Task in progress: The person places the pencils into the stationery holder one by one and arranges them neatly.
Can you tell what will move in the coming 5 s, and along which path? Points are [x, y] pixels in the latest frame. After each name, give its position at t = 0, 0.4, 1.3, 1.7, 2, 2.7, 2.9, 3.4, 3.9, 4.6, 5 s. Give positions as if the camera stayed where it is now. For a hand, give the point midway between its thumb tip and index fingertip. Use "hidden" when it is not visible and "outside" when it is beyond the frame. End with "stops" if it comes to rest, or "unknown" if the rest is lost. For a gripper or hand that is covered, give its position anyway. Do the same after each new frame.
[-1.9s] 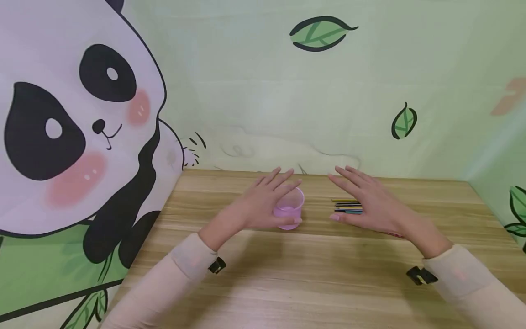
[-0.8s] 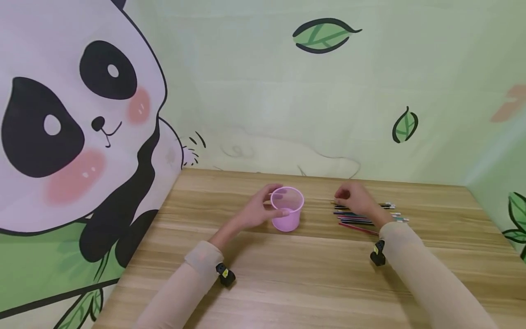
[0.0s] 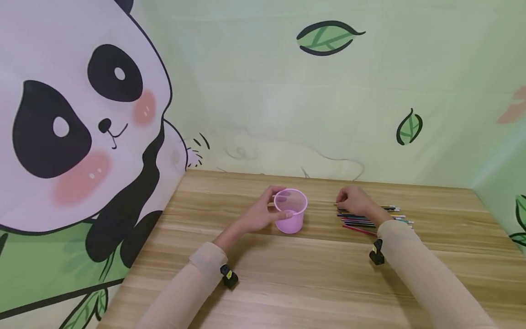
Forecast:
golden yellow pencil: [339, 204] [341, 198] [348, 180] [320, 168] [304, 176] [290, 197] [290, 196] [292, 193] stops
black pencil: [366, 209] [366, 209] [366, 209] [366, 209] [366, 209] [366, 209] [366, 209] [366, 209] [353, 208] [343, 208] [344, 207]
right hand: [329, 201] [330, 196] [333, 157] [315, 148] [303, 155] [288, 178] [287, 182] [297, 188] [326, 199] [335, 203] [334, 203]

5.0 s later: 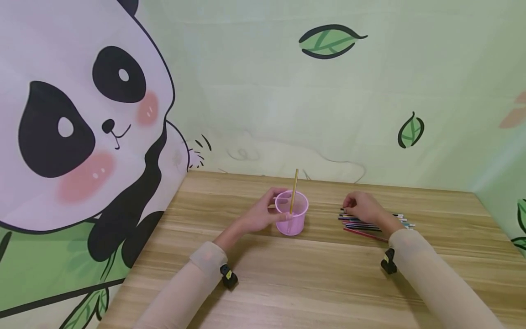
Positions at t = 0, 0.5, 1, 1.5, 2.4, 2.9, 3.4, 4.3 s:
black pencil: [345, 209] [344, 208] [348, 198] [359, 189] [319, 179] [305, 188] [299, 199] [295, 195]
right hand: [335, 205] [335, 205] [336, 196] [337, 180] [312, 162] [306, 165] [298, 179] [297, 188]

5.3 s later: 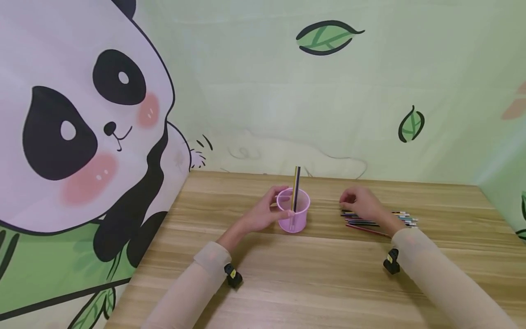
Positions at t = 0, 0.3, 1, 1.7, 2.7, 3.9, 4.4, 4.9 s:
black pencil with orange markings: [348, 211] [346, 212] [346, 212] [344, 210] [343, 207] [331, 174] [306, 176] [294, 196]
right hand: [332, 202] [332, 205] [332, 204] [331, 203] [334, 203] [326, 150] [307, 154] [293, 173]

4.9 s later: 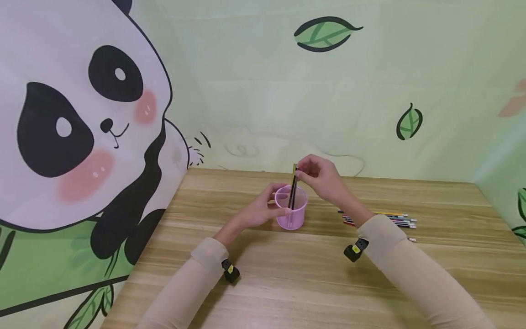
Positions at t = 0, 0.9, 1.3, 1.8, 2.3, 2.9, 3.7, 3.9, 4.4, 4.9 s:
orange-yellow pencil: [381, 214] [381, 214] [381, 214] [381, 214] [347, 211] [347, 209] [353, 207] [353, 205] [353, 203] [355, 184]
right hand: [291, 170] [289, 178] [299, 179] [324, 188] [335, 202] [336, 205] [338, 205] [337, 205] [336, 201] [333, 181]

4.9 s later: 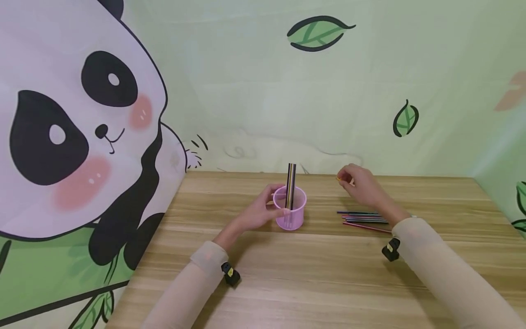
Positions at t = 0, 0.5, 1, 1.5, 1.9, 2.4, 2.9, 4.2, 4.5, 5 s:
orange-yellow pencil: [345, 184] [337, 175] [317, 172] [311, 175] [303, 184] [300, 192] [301, 192] [294, 191] stops
dark green pencil: [363, 213] [363, 213] [363, 213] [363, 213] [363, 213] [363, 213] [363, 213] [363, 213] [363, 213] [346, 215]
right hand: [331, 180] [321, 157] [315, 151] [309, 153] [302, 162] [299, 173] [300, 172] [312, 190] [326, 200] [330, 208]

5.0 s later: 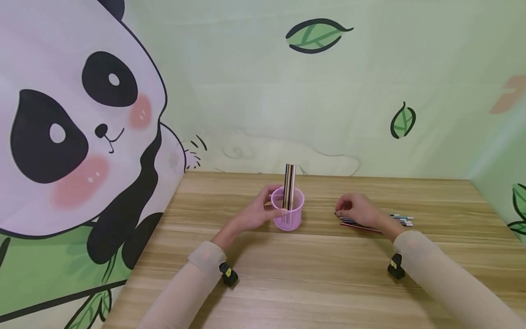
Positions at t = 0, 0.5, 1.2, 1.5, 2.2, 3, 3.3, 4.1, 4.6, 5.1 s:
dark green pencil: [339, 213] [338, 213] [337, 214] [336, 208] [348, 190] [323, 168] [318, 168] [302, 188] [300, 193] [295, 191]
right hand: [328, 209] [328, 209] [327, 209] [326, 205] [327, 170] [320, 145] [320, 143] [303, 167] [299, 171] [297, 181]

